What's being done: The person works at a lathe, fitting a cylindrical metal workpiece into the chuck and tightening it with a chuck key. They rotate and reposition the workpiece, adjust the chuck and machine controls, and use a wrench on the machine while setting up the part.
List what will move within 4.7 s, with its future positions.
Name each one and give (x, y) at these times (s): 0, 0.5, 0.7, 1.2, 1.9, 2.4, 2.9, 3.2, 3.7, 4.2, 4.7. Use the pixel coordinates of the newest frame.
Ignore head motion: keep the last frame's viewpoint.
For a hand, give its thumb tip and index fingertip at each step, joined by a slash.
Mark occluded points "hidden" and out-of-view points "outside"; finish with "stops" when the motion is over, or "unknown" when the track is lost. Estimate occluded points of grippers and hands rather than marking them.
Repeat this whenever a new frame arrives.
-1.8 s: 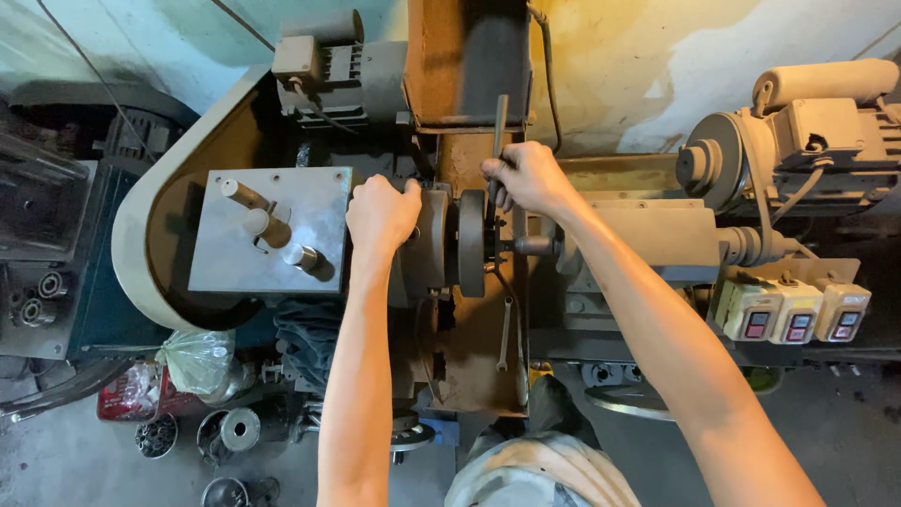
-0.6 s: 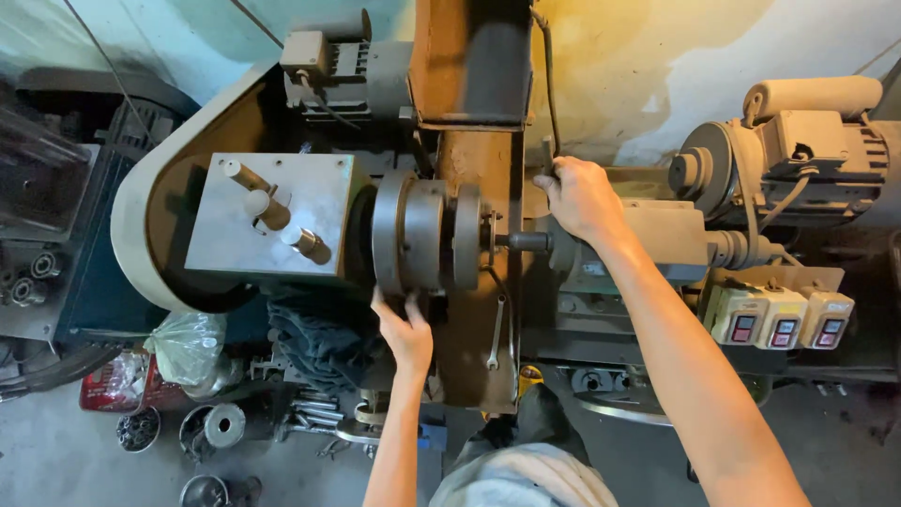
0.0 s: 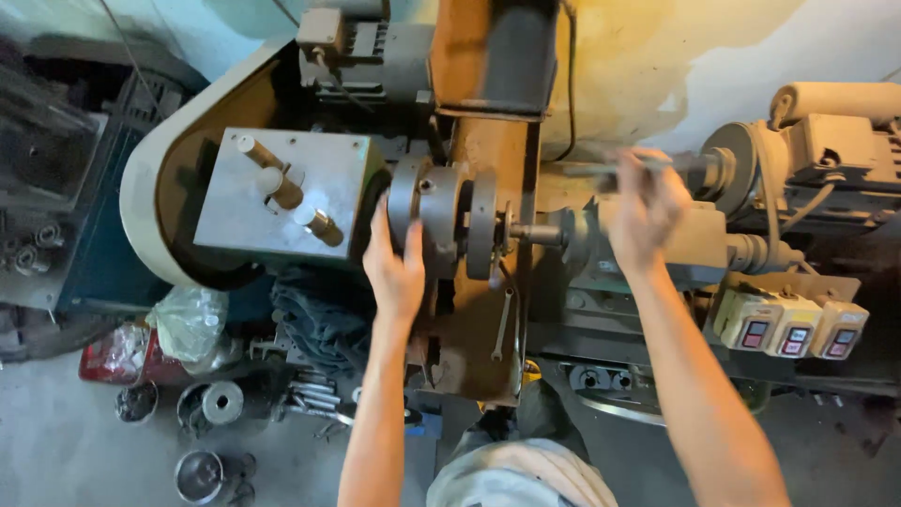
metal rod: (619, 168) (459, 346) (447, 350) (455, 347) (618, 158) (561, 178) (561, 174) (598, 156) (603, 153) (577, 137) (522, 150)
round lathe chuck: (427, 214) (423, 177) (423, 177) (423, 177) (427, 228) (423, 232) (424, 232) (432, 219) (434, 222) (440, 231) (443, 231)
metal handwheel with crank: (403, 415) (358, 378) (357, 377) (362, 376) (436, 491) stops
left hand: (416, 223)/(390, 199) (358, 358)/(345, 376) (363, 356)/(338, 365) (360, 362)/(347, 374) (419, 164)/(402, 171) (419, 304)/(396, 284) (414, 185)/(393, 185) (417, 299)/(392, 273) (424, 187)/(400, 166) (441, 189)/(411, 164) (429, 177)/(404, 179)
right hand: (621, 160)/(612, 176) (441, 349)/(434, 348) (426, 351)/(420, 352) (438, 349)/(430, 349) (593, 156)/(594, 150) (546, 188)/(559, 193) (546, 184)/(557, 193) (577, 166)/(580, 173) (588, 154)/(583, 165) (567, 133)/(562, 155) (511, 153)/(519, 178)

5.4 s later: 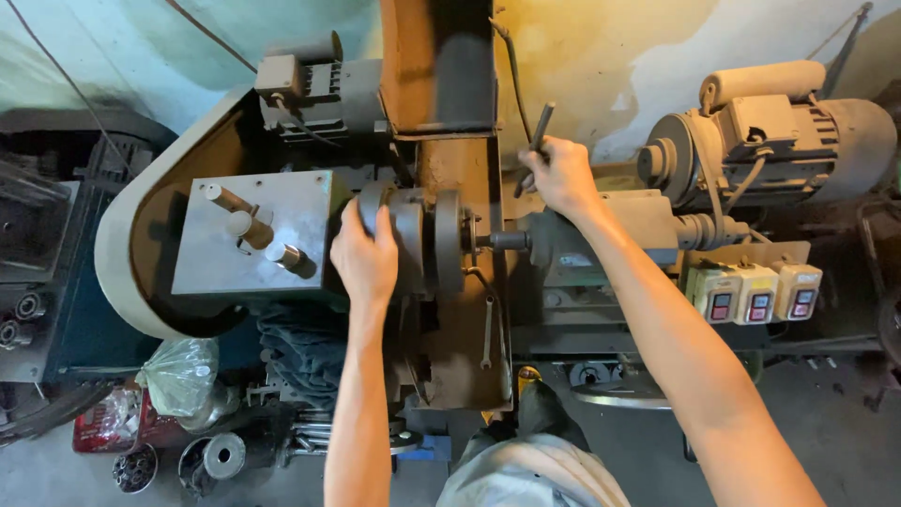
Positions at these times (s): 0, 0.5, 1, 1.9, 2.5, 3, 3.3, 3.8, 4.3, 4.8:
metal rod: (534, 149) (525, 169) (566, 156) (431, 368) (558, 178) (537, 179) (526, 186) (546, 188) (467, 365) (439, 382)
round lathe chuck: (398, 241) (403, 240) (401, 245) (387, 202) (402, 243) (398, 243) (401, 247) (399, 249) (368, 233) (368, 233)
metal handwheel with crank: (401, 442) (401, 442) (401, 442) (340, 410) (395, 463) (395, 463) (395, 463) (395, 463) (335, 421) (346, 420)
left hand: (382, 215)/(361, 203) (390, 233)/(357, 218) (395, 301)/(372, 284) (336, 402)/(315, 410) (402, 209)/(381, 196) (383, 264)/(356, 247) (393, 276)/(354, 262) (392, 297)/(364, 278) (332, 400)/(326, 420) (338, 403)/(317, 411)
right hand: (527, 153)/(527, 170) (517, 174)/(529, 184) (555, 158)/(559, 178) (413, 373)/(408, 374) (529, 186)/(528, 186) (524, 190)/(537, 194) (514, 201)/(528, 203) (536, 191)/(545, 195) (453, 368)/(440, 366) (424, 385)/(417, 388)

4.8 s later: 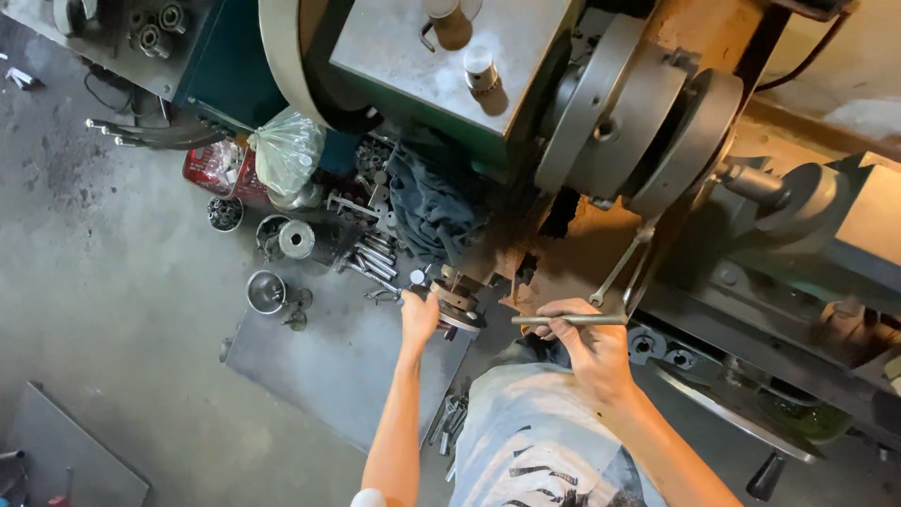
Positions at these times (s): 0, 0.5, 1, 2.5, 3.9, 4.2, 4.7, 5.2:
metal rod: (569, 320) (838, 226) (789, 152) (716, 81) (757, 131) (806, 115) (660, 322) (583, 315)
round lathe chuck: (614, 113) (614, 113) (600, 176) (588, 161) (577, 170) (592, 169) (604, 136) (631, 110)
metal handwheel with crank: (448, 314) (592, 406) (592, 406) (592, 406) (592, 406) (592, 406) (592, 406) (461, 309)
left hand: (433, 295)/(410, 293) (577, 232)/(565, 201) (571, 145)/(550, 125) (591, 91)/(561, 101) (547, 213)/(524, 182) (565, 186)/(538, 157) (567, 196)/(550, 151) (459, 292)/(440, 297)
right hand: (553, 316)/(543, 316) (782, 207)/(774, 201) (759, 156)/(766, 165) (697, 90)/(693, 121) (740, 135)/(751, 156) (776, 121)/(784, 137) (651, 319)/(634, 309) (568, 311)/(556, 309)

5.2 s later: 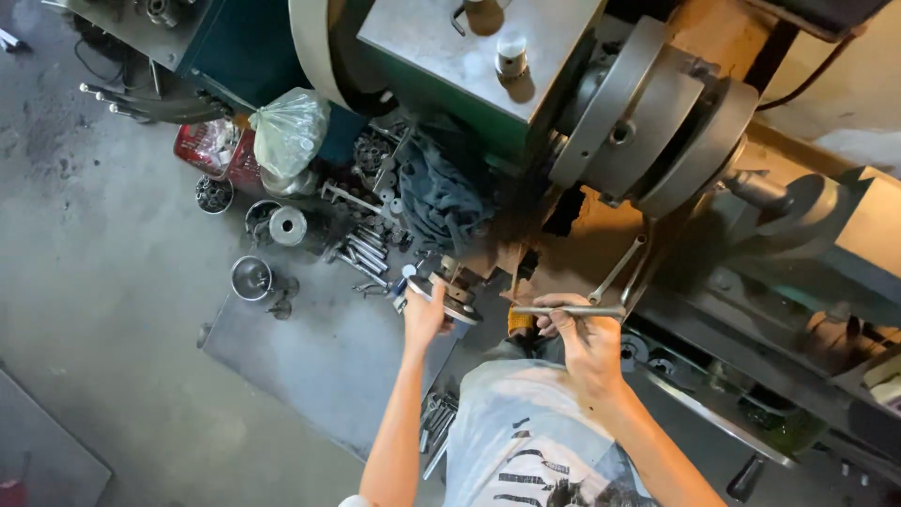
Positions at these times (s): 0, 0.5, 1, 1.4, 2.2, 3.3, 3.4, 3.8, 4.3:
metal rod: (569, 310) (569, 312) (794, 184) (757, 162) (781, 163) (558, 322) (561, 321) (820, 208) (769, 171)
round lathe chuck: (628, 113) (628, 113) (570, 167) (577, 165) (574, 166) (603, 122) (603, 122) (586, 145) (569, 166)
metal handwheel with crank: (443, 301) (444, 301) (479, 373) (479, 373) (479, 373) (426, 312) (429, 312) (564, 379) (564, 379)
left hand: (440, 286)/(420, 291) (447, 285)/(427, 295) (606, 116)/(578, 90) (575, 136)/(557, 112) (582, 124)/(555, 110) (422, 300)/(392, 289) (423, 296)/(391, 289) (594, 171)/(583, 134) (559, 174)/(545, 142)
right hand: (554, 305)/(542, 304) (555, 308)/(541, 306) (756, 179)/(750, 174) (735, 167)/(737, 173) (752, 164)/(751, 172) (541, 315)/(532, 312) (544, 315)/(536, 311) (785, 187)/(769, 196) (745, 171)/(743, 173)

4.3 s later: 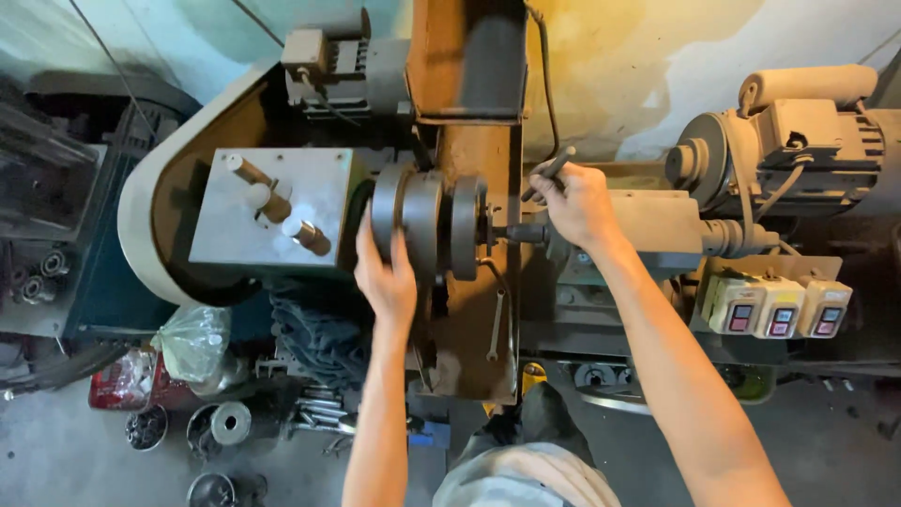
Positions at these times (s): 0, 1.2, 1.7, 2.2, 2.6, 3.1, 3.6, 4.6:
metal rod: (549, 173) (570, 169) (532, 141) (496, 146) (545, 126) (550, 156) (549, 157) (439, 379)
round lathe chuck: (408, 223) (410, 228) (416, 241) (417, 235) (410, 230) (408, 231) (405, 228) (396, 213)
metal handwheel with crank: (410, 424) (410, 424) (410, 424) (410, 424) (410, 424) (410, 424) (410, 424) (363, 394)
left hand: (398, 233)/(374, 214) (403, 252)/(374, 236) (411, 180)/(396, 182) (404, 177)/(392, 197) (398, 180)/(381, 185) (403, 303)/(378, 286) (396, 222)/(370, 205) (362, 383)/(344, 389)
right hand: (534, 179)/(533, 181) (554, 164)/(547, 172) (520, 138)/(520, 158) (482, 152)/(491, 175) (536, 126)/(533, 143) (538, 162)/(544, 177) (535, 162)/(540, 178) (426, 389)/(414, 381)

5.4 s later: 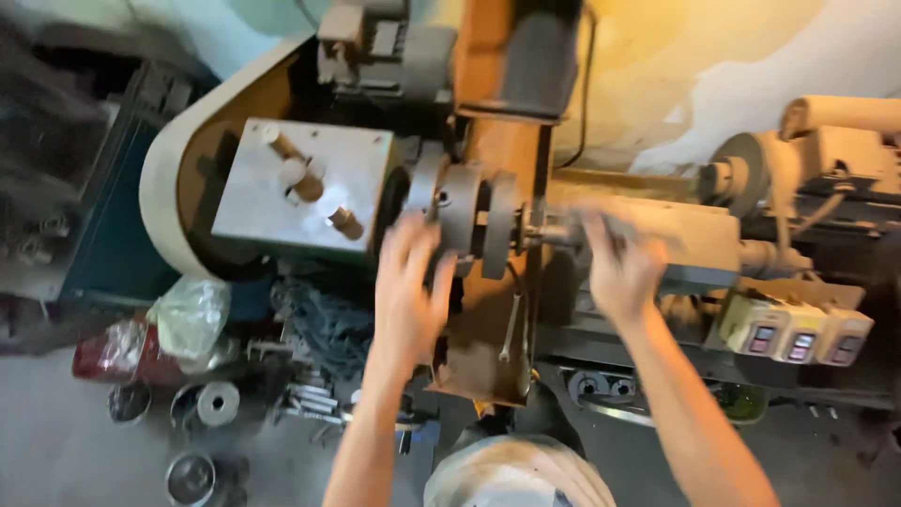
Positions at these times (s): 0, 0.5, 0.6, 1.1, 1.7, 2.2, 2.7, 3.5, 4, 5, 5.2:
metal rod: (612, 225) (600, 164) (601, 162) (583, 175) (671, 195) (464, 358) (459, 356) (599, 179) (612, 180) (634, 149) (574, 124)
round lathe chuck: (445, 214) (454, 214) (448, 216) (448, 228) (431, 198) (431, 198) (431, 198) (458, 222) (471, 226) (457, 225) (461, 220)
metal handwheel with crank: (401, 424) (401, 424) (401, 424) (401, 424) (401, 424) (368, 385) (369, 393) (459, 429) stops
left hand: (445, 253)/(431, 226) (440, 185)/(418, 173) (428, 233)/(403, 210) (440, 165)/(418, 158) (407, 374)/(397, 356) (365, 369)/(341, 378) (359, 379)/(342, 390) (441, 182)/(419, 175) (437, 285)/(412, 267) (446, 163)/(424, 173) (447, 161)/(427, 175)
right hand: (576, 217)/(569, 215) (586, 167)/(585, 178) (590, 162)/(583, 173) (574, 175)/(571, 185) (661, 190)/(638, 191) (445, 361)/(441, 361) (445, 362)/(439, 365) (585, 184)/(590, 190) (597, 183)/(596, 191) (631, 134)/(612, 144) (568, 112)/(559, 124)

